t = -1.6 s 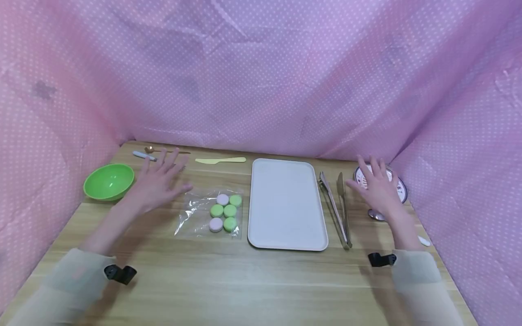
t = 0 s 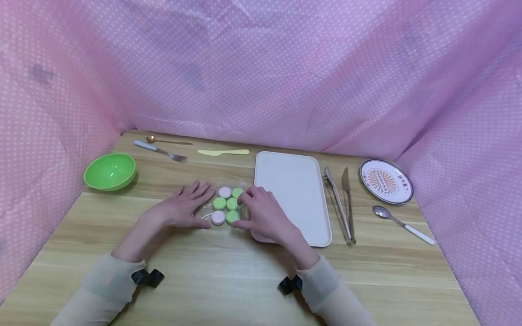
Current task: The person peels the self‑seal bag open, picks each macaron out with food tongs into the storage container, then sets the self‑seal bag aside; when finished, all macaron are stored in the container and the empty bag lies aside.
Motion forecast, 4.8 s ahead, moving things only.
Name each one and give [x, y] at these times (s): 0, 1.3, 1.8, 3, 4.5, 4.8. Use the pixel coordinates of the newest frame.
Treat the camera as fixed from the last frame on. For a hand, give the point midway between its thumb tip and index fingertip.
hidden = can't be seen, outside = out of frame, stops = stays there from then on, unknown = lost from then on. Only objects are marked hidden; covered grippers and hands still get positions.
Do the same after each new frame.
right hand: [232, 218] [236, 224] [241, 224] [236, 218] [239, 210] [241, 210]

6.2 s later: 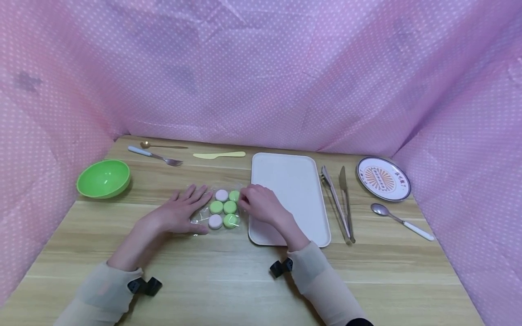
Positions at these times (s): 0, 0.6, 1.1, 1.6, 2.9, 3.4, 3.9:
right hand: [238, 205] [243, 203] [257, 206] [311, 188] [336, 191] [336, 192] [340, 193]

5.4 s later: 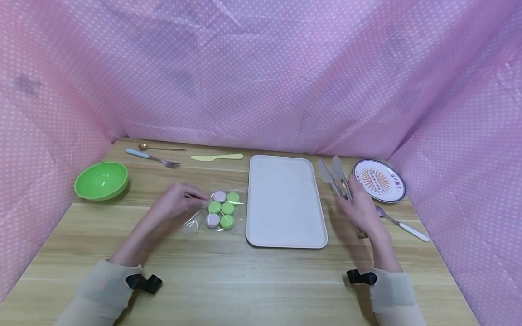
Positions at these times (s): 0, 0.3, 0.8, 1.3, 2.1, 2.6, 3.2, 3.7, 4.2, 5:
clear self-seal plastic bag: [211, 211] [211, 210] [205, 209] [204, 209] stops
metal food tongs: [344, 192] [333, 185] [292, 186] [278, 195] [269, 203] [269, 202] [268, 205] [261, 205] [254, 204] [255, 204]
green macaron: [228, 208] [228, 208] [228, 208] [228, 208] [228, 208] [228, 208] [228, 208] [228, 208] [228, 208] [217, 204]
left hand: [203, 203] [200, 202] [192, 201] [190, 202] [186, 202] stops
right hand: [343, 185] [328, 185] [285, 185] [270, 197] [261, 207] [260, 208] [261, 212] [253, 211] [246, 210] [247, 211]

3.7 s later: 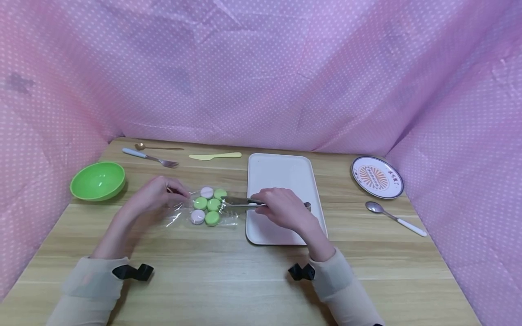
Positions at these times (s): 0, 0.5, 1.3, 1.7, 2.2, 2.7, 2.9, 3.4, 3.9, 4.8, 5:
metal food tongs: [260, 203] [253, 202] [254, 202] [254, 203] [254, 203] [259, 204] [258, 204] [258, 204] [277, 194] [301, 180] [301, 180]
green macaron: [214, 205] [214, 205] [216, 203] [215, 203] [214, 204] [219, 205] [219, 205] [219, 205] [237, 192] [267, 173] [268, 173]
right hand: [252, 209] [245, 209] [246, 209] [246, 209] [246, 209] [251, 210] [249, 211] [248, 210] [269, 199] [293, 181] [293, 181]

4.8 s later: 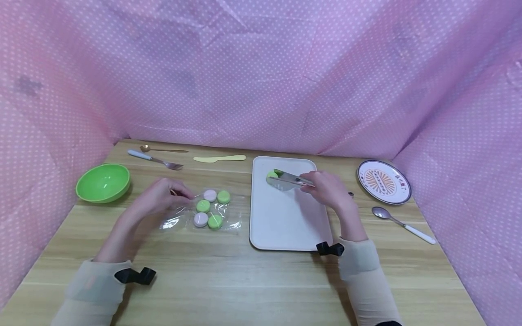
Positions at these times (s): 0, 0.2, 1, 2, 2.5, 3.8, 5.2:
metal food tongs: [306, 184] [306, 184] [306, 184] [294, 194] [267, 205] [258, 200] [262, 203]
right hand: [298, 185] [298, 184] [298, 184] [283, 196] [259, 211] [251, 206] [257, 210]

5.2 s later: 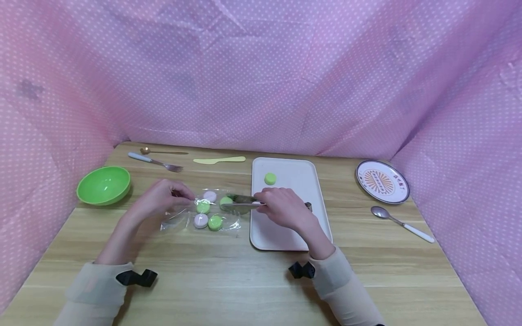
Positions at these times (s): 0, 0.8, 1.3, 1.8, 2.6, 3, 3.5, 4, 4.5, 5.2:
metal food tongs: [262, 204] [315, 190] [325, 188] [324, 187] [323, 188] [324, 186] [331, 185] [274, 201] [264, 208] [250, 217]
green macaron: [227, 203] [278, 179] [290, 178] stops
right hand: [258, 210] [305, 192] [318, 188] [316, 187] [316, 187] [318, 186] [322, 186] [265, 206] [255, 214] [246, 224]

